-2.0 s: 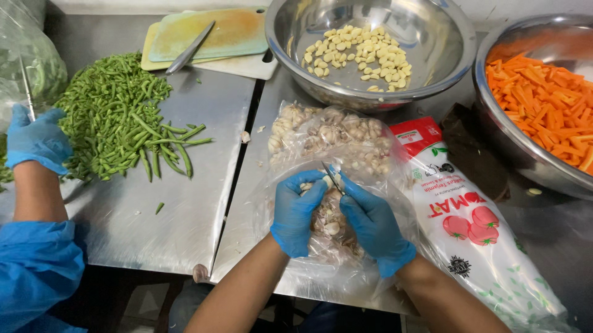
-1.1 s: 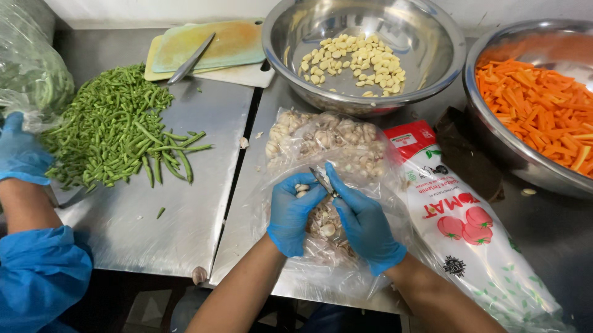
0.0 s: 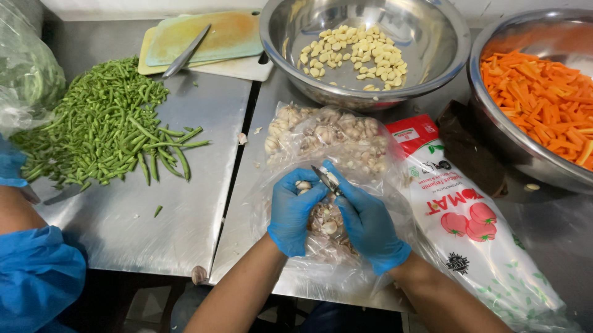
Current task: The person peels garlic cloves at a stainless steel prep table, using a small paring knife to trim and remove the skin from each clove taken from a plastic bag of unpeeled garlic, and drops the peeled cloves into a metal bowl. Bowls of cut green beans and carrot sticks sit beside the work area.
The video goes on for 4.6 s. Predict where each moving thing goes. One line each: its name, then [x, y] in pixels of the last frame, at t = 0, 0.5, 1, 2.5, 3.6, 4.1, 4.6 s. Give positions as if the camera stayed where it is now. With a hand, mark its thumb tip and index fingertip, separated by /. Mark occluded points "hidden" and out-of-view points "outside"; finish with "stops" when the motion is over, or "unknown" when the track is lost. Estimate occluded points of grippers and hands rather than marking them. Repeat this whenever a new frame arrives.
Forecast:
small paring knife: [327, 181] [343, 176] [319, 199] [355, 184] [324, 185] [339, 168] [346, 170]
garlic clove: [325, 176] [321, 175] [236, 204] [336, 166] [333, 184] [334, 178] [336, 171]
left hand: [323, 186]/[322, 180] [317, 180]/[318, 164] [237, 160]/[219, 134] [334, 170]/[336, 159] [326, 165]/[333, 170] [332, 175]/[341, 166] [339, 181]/[346, 156]
right hand: [339, 202]/[334, 169] [351, 194]/[346, 173] [326, 209]/[330, 192] [358, 192]/[351, 167] [338, 199]/[333, 171] [349, 190]/[344, 168] [356, 184]/[341, 176]

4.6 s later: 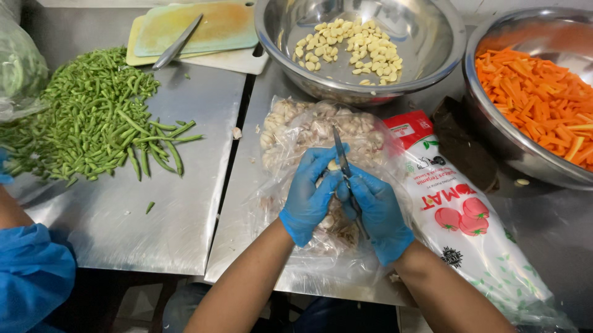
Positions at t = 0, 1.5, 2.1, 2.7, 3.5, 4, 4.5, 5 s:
small paring knife: [344, 165] [332, 167] [331, 173] [339, 165] [334, 170] [335, 168] [339, 169] [342, 160]
garlic clove: [334, 166] hidden [330, 165] [330, 164] [327, 159] [325, 161] [327, 157] [322, 152]
left hand: [337, 176]/[344, 150] [331, 173]/[342, 149] [328, 172]/[338, 155] [330, 168]/[338, 152] [323, 165]/[328, 154] [322, 161]/[327, 154] [325, 164]/[329, 149] [323, 162]/[323, 147]
right hand: [353, 179]/[338, 171] [345, 191]/[340, 163] [342, 194]/[339, 162] [348, 185]/[338, 163] [342, 189]/[338, 156] [344, 187]/[334, 161] [343, 185]/[337, 156] [349, 184]/[347, 147]

